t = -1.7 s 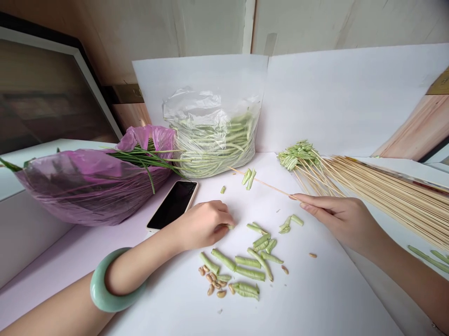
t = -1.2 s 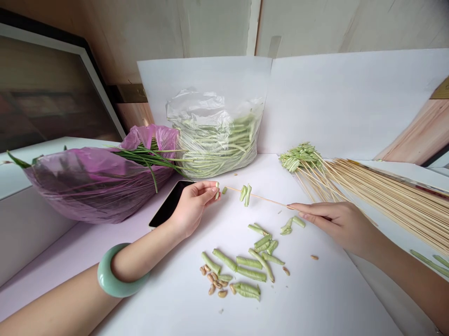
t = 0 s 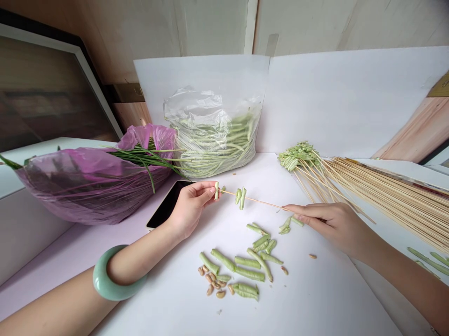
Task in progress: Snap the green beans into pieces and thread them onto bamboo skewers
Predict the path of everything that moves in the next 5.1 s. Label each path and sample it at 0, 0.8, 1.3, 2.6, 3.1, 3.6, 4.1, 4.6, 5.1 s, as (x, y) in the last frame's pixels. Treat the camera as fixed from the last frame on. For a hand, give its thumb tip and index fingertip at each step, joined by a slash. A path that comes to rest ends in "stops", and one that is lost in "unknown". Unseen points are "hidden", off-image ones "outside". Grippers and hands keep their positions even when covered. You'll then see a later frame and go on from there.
bamboo skewer with green bean pieces: (262, 202) (262, 201) (262, 203) (266, 194) (270, 191) (266, 197) (263, 202) (263, 202) (261, 206)
green bean piece: (217, 190) (217, 189) (217, 189) (236, 184) (240, 181) (238, 188) (235, 196) (235, 196) (234, 201)
green bean piece: (223, 259) (223, 259) (223, 259) (223, 259) (231, 261) (217, 191) (217, 192) (217, 192) (223, 198)
left hand: (221, 188)/(221, 186) (221, 188)/(220, 186) (221, 189)/(220, 185) (233, 201)/(226, 197) (235, 262)/(242, 263) (224, 188)/(221, 194) (223, 189)/(220, 194) (224, 190)/(218, 192) (228, 198)/(223, 197)
right hand: (296, 214)/(282, 209) (297, 214)/(283, 208) (297, 214)/(282, 209) (301, 212)/(285, 204) (306, 209)/(289, 201) unknown

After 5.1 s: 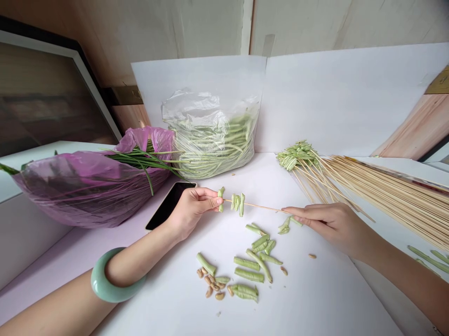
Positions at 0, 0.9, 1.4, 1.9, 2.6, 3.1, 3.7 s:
bamboo skewer with green bean pieces: (260, 206) (279, 176) (272, 184) (266, 195) (261, 203) stops
green bean piece: (233, 202) (253, 163) (246, 173) (239, 187) (233, 196) stops
green bean piece: (221, 199) (248, 161) (241, 171) (235, 186) (229, 197) stops
green bean piece: (206, 263) (206, 263) (209, 266) (213, 195) (215, 194) stops
left hand: (226, 199)/(221, 198) (231, 215)/(225, 217) (214, 274)/(226, 272) (220, 190)/(218, 194) (221, 192)/(221, 193) stops
right hand: (298, 216)/(281, 210) (313, 200)/(300, 192) (308, 204)/(295, 196) (302, 211)/(287, 203) (298, 214)/(283, 210) stops

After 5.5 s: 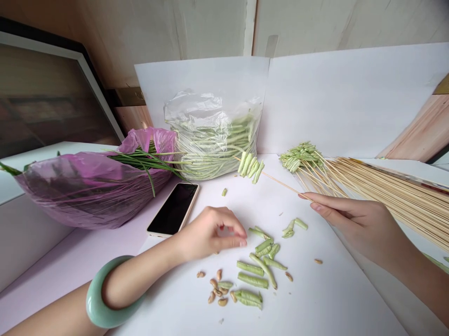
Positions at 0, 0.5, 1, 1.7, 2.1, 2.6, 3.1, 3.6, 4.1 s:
bamboo skewer with green bean pieces: (278, 181) (272, 192) (266, 202) (263, 205) stops
green bean piece: (252, 166) (244, 180) (237, 193) (236, 197) stops
green bean piece: (247, 164) (240, 179) (233, 193) (232, 197) stops
green bean piece: (242, 162) (235, 177) (229, 192) (227, 196) stops
green bean piece: (250, 268) (250, 243) (214, 193) (216, 194) (216, 194) (217, 195) (220, 193) (222, 193) (216, 195)
left hand: (250, 244)/(250, 244) (248, 244)/(258, 245) (218, 192)/(221, 192) (218, 192)/(223, 192) (218, 194)/(224, 192) (219, 193)/(225, 193) (221, 195)/(224, 191) (223, 193)/(223, 197) (214, 192)/(219, 196)

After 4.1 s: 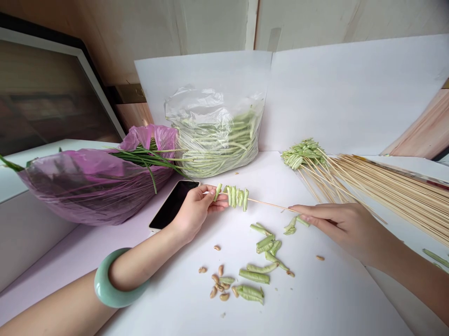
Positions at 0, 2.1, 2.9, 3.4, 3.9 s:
bamboo skewer with green bean pieces: (265, 203) hidden (258, 204) (253, 207) (254, 211)
left hand: (216, 189)/(220, 193) (225, 193)/(225, 194) (223, 187)/(225, 192) (234, 199)/(232, 203) (238, 204)/(235, 208)

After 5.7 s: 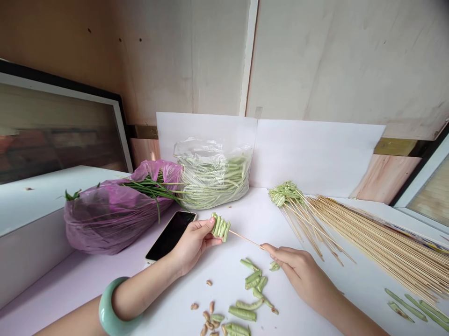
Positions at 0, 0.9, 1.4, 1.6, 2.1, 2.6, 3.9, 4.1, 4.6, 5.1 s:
bamboo skewer with green bean pieces: (245, 238) (243, 240) (316, 189) (307, 211) (310, 217) (310, 217) hidden hidden hidden hidden
bare bamboo skewer: hidden hidden hidden hidden hidden hidden (341, 217) (329, 232) (311, 246) (309, 256)
left hand: (219, 218)/(225, 230) (217, 218)/(224, 228) (218, 220)/(222, 224) (222, 224)/(225, 229) (227, 228)/(227, 236) (234, 237)/(231, 243) (244, 299)/(267, 284) (245, 296)/(260, 292) (241, 295)/(262, 283) (241, 292)/(264, 282)
right hand: (276, 257)/(259, 250) (274, 256)/(257, 249) (321, 212)/(321, 208) (310, 216)/(312, 211) (309, 220)/(310, 213) unknown

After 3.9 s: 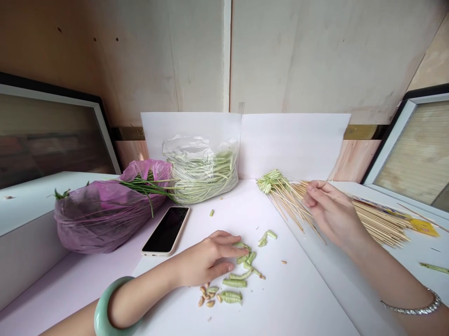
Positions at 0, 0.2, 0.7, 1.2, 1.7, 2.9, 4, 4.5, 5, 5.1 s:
bare bamboo skewer: (309, 189) (300, 203) (286, 216) (285, 225) (285, 224) (286, 240) (285, 241) (285, 241) (284, 249) (284, 248)
green bean piece: (241, 252) (241, 252) (241, 252) (238, 251) (235, 251) (222, 226) (223, 228) (224, 230) (223, 233) (223, 233)
left hand: (234, 269)/(253, 254) (235, 266)/(248, 262) (232, 267)/(250, 255) (232, 265)/(252, 254) (228, 252)/(242, 245) (226, 228)/(224, 227) (227, 231)/(224, 230) (228, 231)/(225, 230) (229, 236)/(224, 234) (229, 237)/(225, 234)
right hand: (307, 188)/(312, 190) (302, 187)/(306, 208) (286, 198)/(276, 217) (268, 213)/(270, 229) (268, 209)/(269, 226) (260, 230)/(257, 243) (264, 229)/(259, 244) (262, 231)/(257, 246) (257, 238)/(255, 252) (257, 236)/(256, 251)

